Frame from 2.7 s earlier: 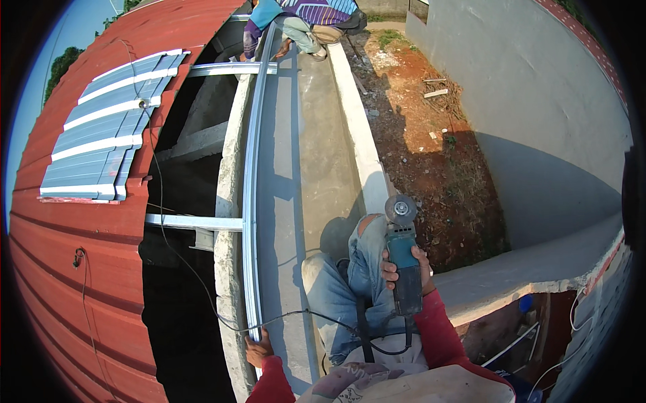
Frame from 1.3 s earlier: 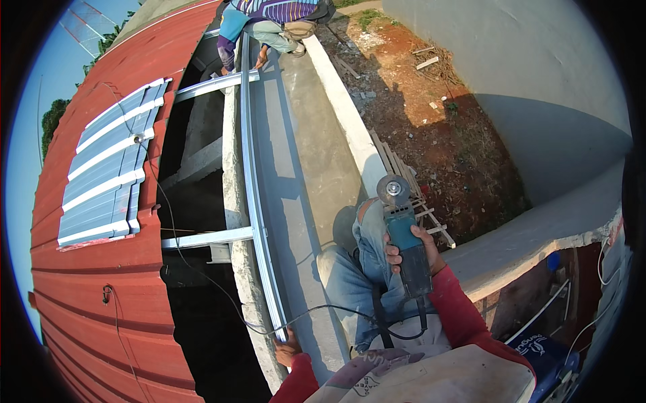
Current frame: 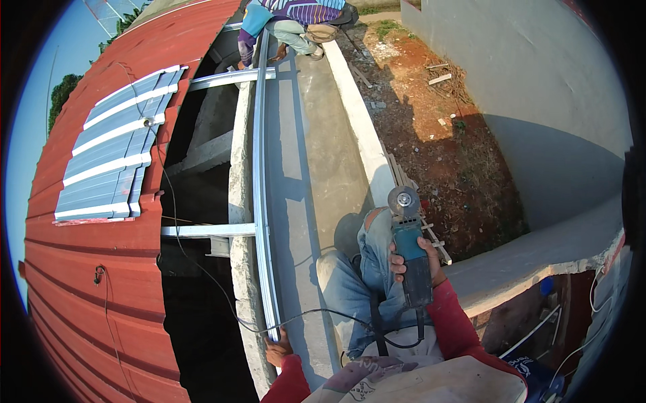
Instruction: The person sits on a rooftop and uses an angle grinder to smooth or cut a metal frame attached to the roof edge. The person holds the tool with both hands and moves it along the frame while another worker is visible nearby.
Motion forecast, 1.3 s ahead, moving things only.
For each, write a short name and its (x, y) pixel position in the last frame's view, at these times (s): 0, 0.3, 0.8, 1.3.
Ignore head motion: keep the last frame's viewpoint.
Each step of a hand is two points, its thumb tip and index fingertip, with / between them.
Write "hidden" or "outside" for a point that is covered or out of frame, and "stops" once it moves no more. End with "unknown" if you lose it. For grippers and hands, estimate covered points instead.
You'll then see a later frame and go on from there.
right hand: (421, 237)/(395, 248) (425, 236)/(397, 248) (435, 226)/(405, 236) (430, 224)/(401, 233)

